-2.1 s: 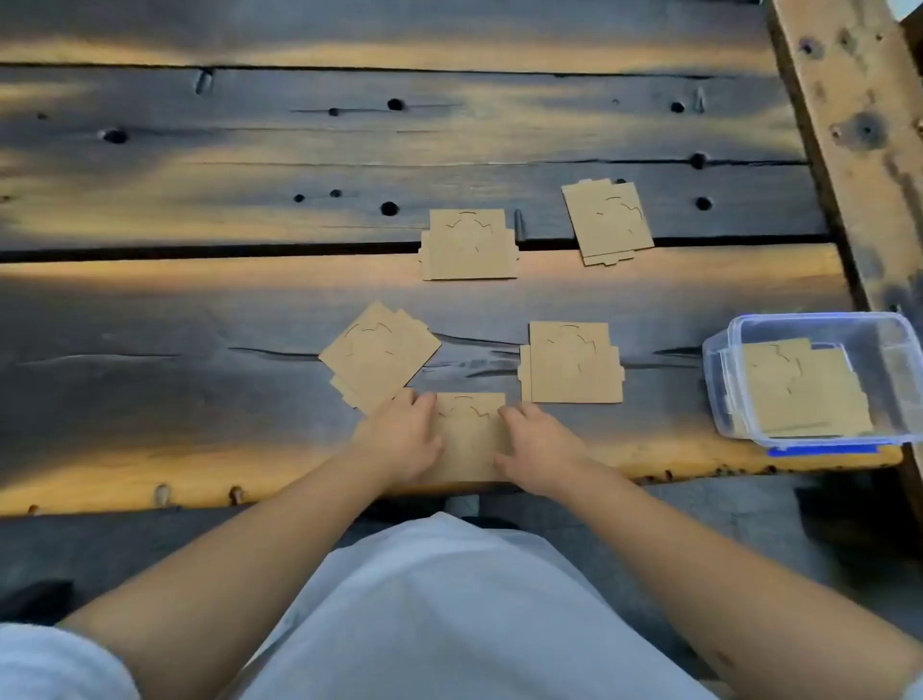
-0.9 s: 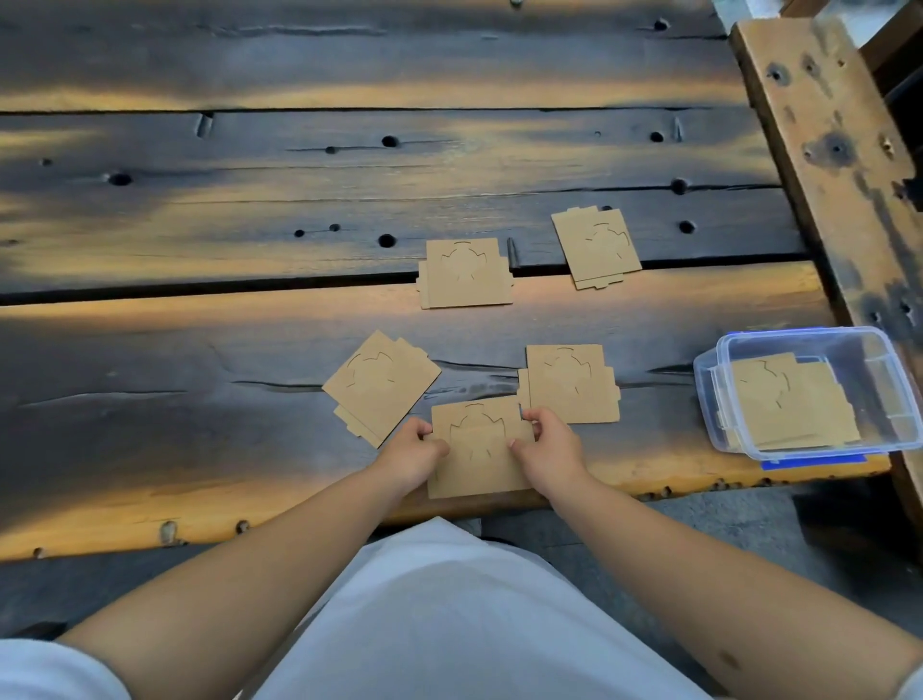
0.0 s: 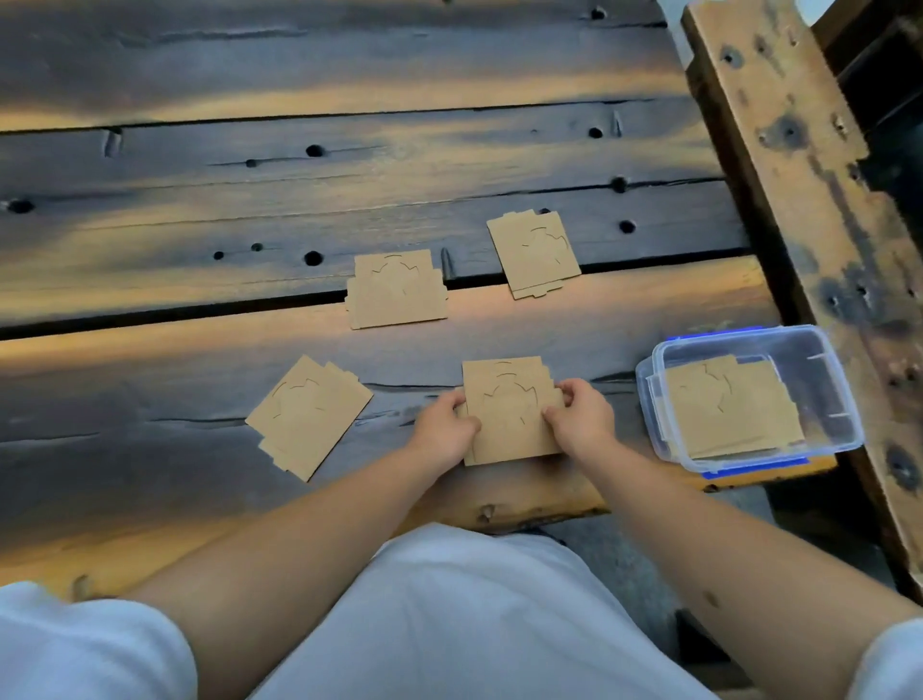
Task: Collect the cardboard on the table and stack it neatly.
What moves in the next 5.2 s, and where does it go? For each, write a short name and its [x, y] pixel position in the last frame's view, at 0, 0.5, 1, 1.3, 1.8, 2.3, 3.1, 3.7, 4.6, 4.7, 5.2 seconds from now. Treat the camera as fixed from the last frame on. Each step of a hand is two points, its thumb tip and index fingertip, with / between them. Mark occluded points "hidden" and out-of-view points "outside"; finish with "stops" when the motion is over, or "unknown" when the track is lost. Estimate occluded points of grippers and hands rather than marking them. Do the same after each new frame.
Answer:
brown cardboard piece: [512, 417] [511, 409] [509, 414] [503, 418] [478, 415] [409, 325] [399, 307] [372, 392] [321, 428] [321, 428] [331, 428]
left hand: [471, 424]/[478, 402] [476, 410]/[465, 391] [472, 415]/[460, 395] [467, 416]/[455, 401] [429, 419]/[419, 407] [374, 325]/[369, 317] [366, 303]/[358, 285] [339, 399]/[323, 383] [283, 460]/[269, 445] [286, 455]/[269, 444] [291, 442]/[275, 439]
right hand: [550, 406]/[555, 389] [548, 402]/[552, 386] [542, 405]/[555, 385] [531, 411]/[549, 392] [504, 408]/[516, 401] [436, 318]/[450, 301] [420, 299]/[440, 279] [392, 382]/[406, 349] [346, 403]/[349, 378] [342, 403]/[346, 376] [352, 414]/[351, 369]

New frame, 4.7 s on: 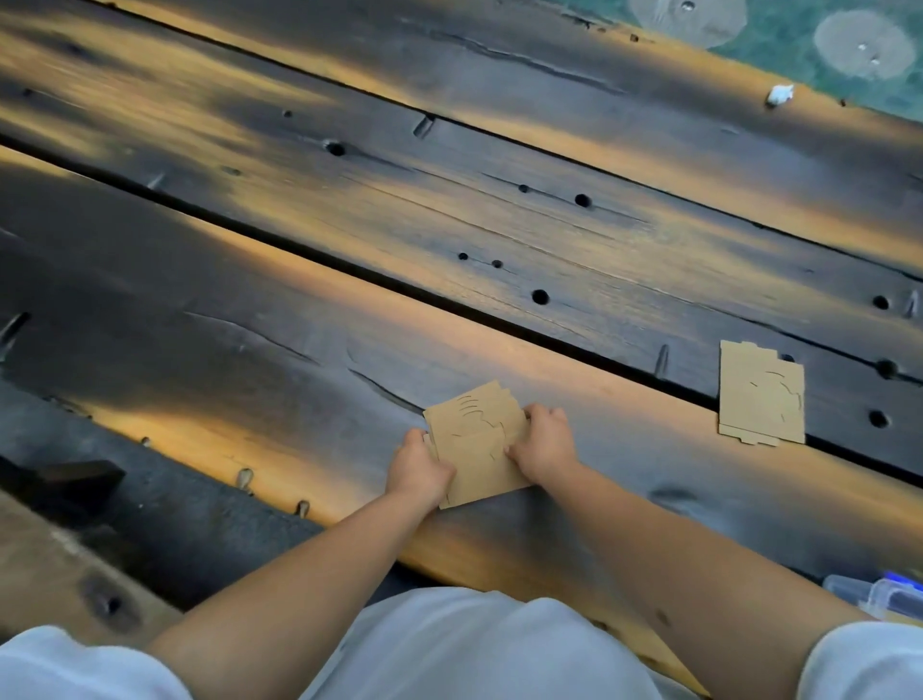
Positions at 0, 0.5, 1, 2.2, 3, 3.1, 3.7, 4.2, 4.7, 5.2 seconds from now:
brown cardboard piece: [480, 455] [489, 460] [532, 467] [756, 404] [708, 441] [692, 451] [592, 505] [556, 527] stops
brown cardboard piece: [761, 394] [761, 394] [761, 394] [761, 394] [729, 375] [711, 382] [591, 453] [552, 485] [565, 485] [560, 489]
left hand: [444, 463]/[431, 443] [453, 454]/[440, 442] [500, 454]/[490, 431] [730, 385]/[715, 365] [688, 428]/[676, 402] [671, 439]/[663, 409] [559, 500]/[568, 457] [527, 518]/[538, 494] [531, 529]/[550, 485] [522, 527]/[540, 495]
right hand: [510, 443]/[521, 418] [514, 458]/[527, 414] [555, 471]/[574, 447] [779, 413]/[800, 396] [733, 456]/[756, 423] [717, 468]/[738, 429] [621, 528]/[634, 484] [584, 548]/[594, 520] [575, 549]/[601, 524] [573, 552]/[594, 535]

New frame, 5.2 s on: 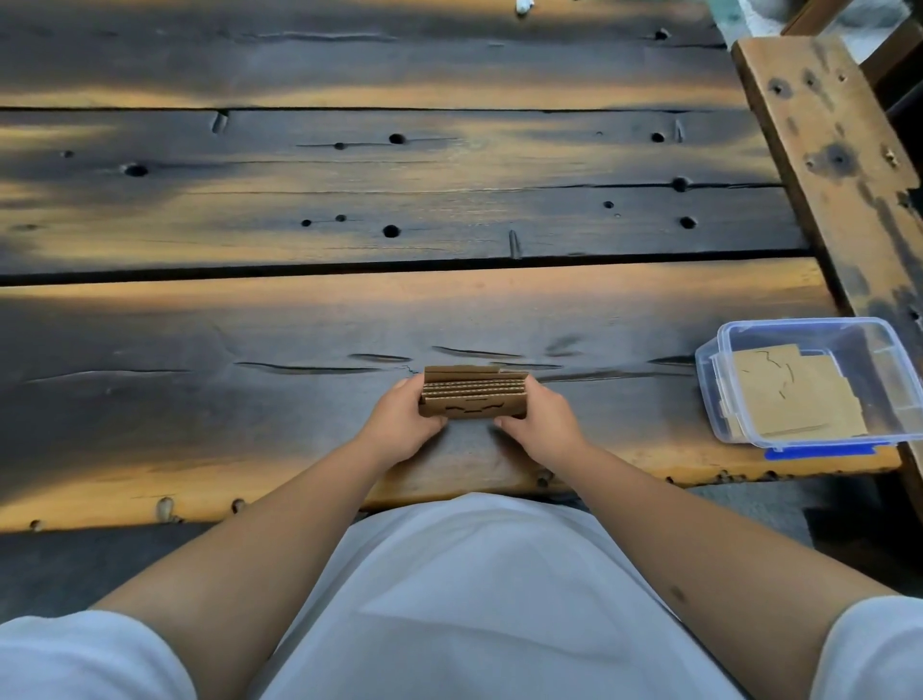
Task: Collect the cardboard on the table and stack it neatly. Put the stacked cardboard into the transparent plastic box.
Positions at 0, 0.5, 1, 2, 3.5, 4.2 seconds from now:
brown cardboard piece: [473, 407] [475, 404] [472, 401] [479, 406] [500, 401] [784, 383]
left hand: [444, 418]/[449, 385] [474, 370]/[479, 351] [415, 361]/[428, 358] [449, 413]/[444, 380] [459, 392]/[447, 386] [689, 373]/[667, 367]
right hand: [494, 417]/[507, 397] [502, 403]/[505, 390] [503, 405]/[509, 367] [505, 410]/[520, 394] [526, 398]/[537, 386] [750, 383]/[755, 372]

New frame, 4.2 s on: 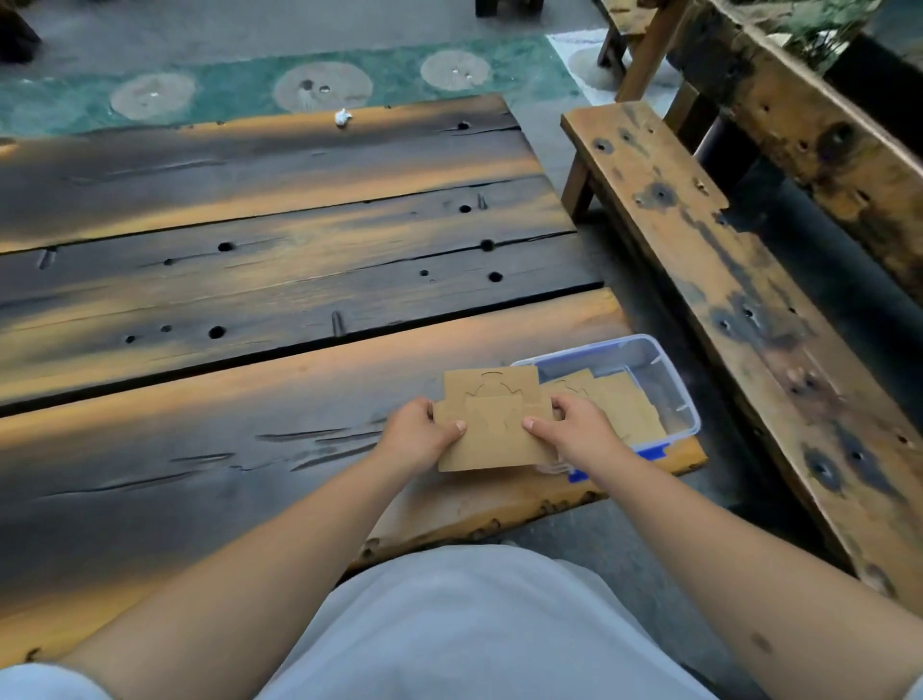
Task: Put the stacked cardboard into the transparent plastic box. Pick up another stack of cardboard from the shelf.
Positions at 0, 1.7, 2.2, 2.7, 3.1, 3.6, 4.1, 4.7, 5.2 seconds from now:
brown cardboard piece: [495, 419] [598, 405] [598, 403] [598, 403] [598, 403] [598, 403] [598, 403] hidden hidden
left hand: [464, 418]/[449, 417] [545, 402]/[537, 390] [547, 400]/[520, 344] [479, 408]/[430, 347] [459, 402]/[420, 329] [538, 443]/[533, 352] [790, 622]/[828, 513] outside outside
right hand: [523, 416]/[529, 405] [617, 404]/[630, 380] [561, 393]/[574, 339] [488, 424]/[497, 347] [462, 425]/[491, 344] [520, 466]/[591, 399] [770, 629]/[874, 590] outside outside

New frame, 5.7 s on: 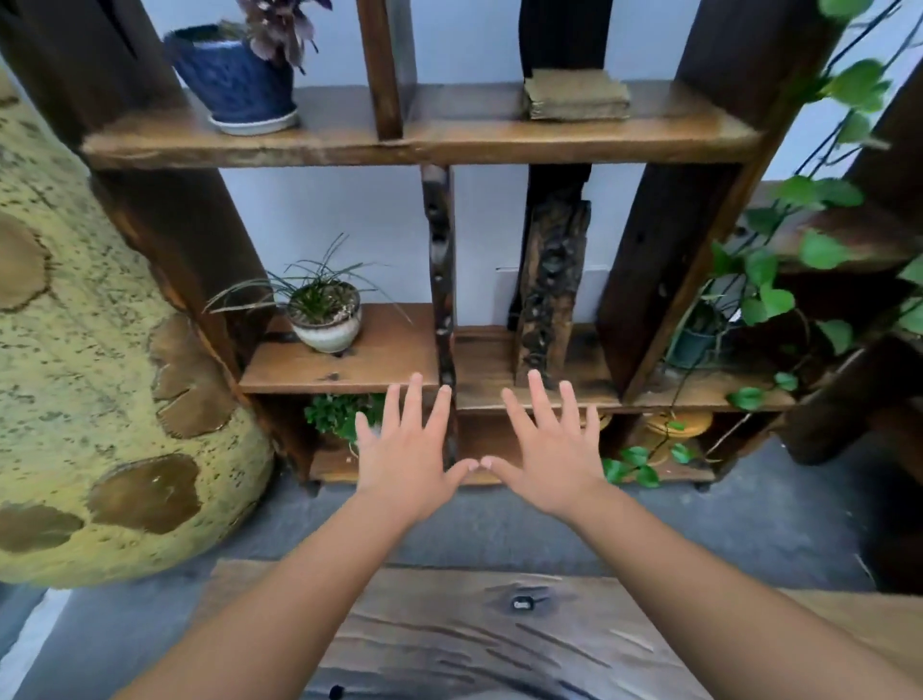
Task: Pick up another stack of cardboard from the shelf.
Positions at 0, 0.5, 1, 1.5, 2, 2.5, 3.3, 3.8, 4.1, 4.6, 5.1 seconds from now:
stack of brown cardboard: [575, 95] [575, 95] [575, 95] [575, 95] [575, 95] [570, 92] [572, 76] [574, 66] [574, 67] [572, 69] [570, 83]
left hand: [476, 457]/[442, 382] [552, 286]/[510, 211] [590, 158]/[547, 67] [561, 113]/[528, 40] [560, 80]/[525, 56] [555, 67]/[530, 80] [549, 84]/[523, 26] [558, 63]/[537, 31] [554, 60]/[537, 30] [550, 71]/[533, 50] [549, 83]/[529, 63]
right hand: [483, 455]/[508, 387] [560, 291]/[582, 221] [591, 138]/[622, 56] [587, 118]/[614, 50] [597, 79]/[620, 58] [608, 65]/[624, 79] [594, 75]/[636, 33] [582, 75]/[617, 31] [589, 56]/[618, 27] [594, 73]/[613, 59] [595, 86]/[618, 65]

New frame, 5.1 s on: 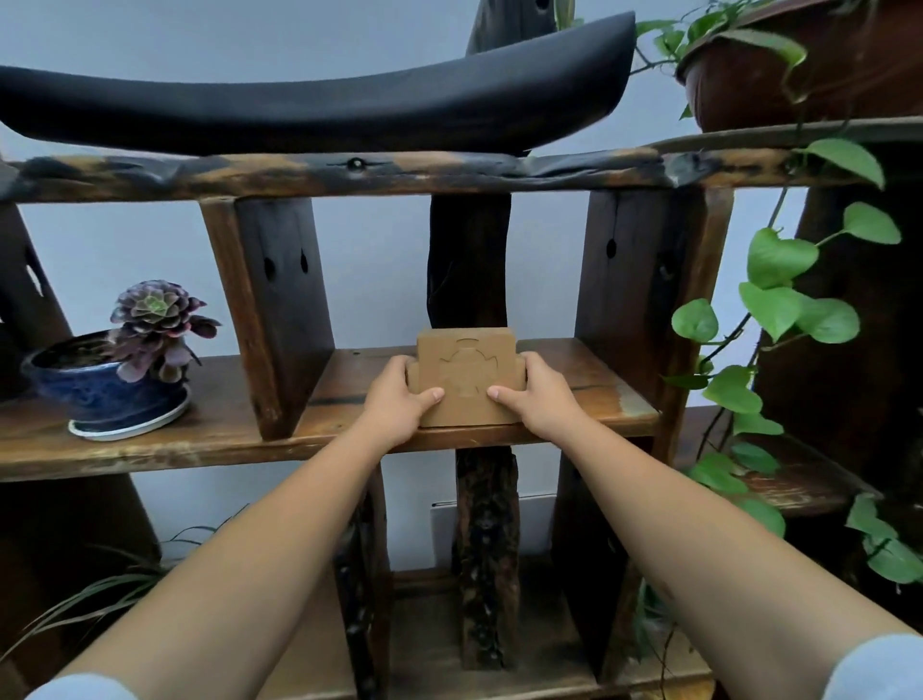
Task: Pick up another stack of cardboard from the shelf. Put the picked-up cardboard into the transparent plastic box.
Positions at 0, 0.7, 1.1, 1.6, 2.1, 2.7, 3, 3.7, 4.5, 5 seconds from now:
stack of brown cardboard: [467, 377] [453, 466] [429, 530] [370, 613] outside outside hidden hidden hidden hidden
left hand: [442, 386]/[422, 366] [421, 488]/[394, 448] [392, 565]/[364, 526] [342, 661]/[298, 624] outside unknown
right hand: [489, 386]/[510, 363] [478, 479]/[499, 447] [456, 551]/[466, 507] [398, 627]/[413, 573] outside outside unknown

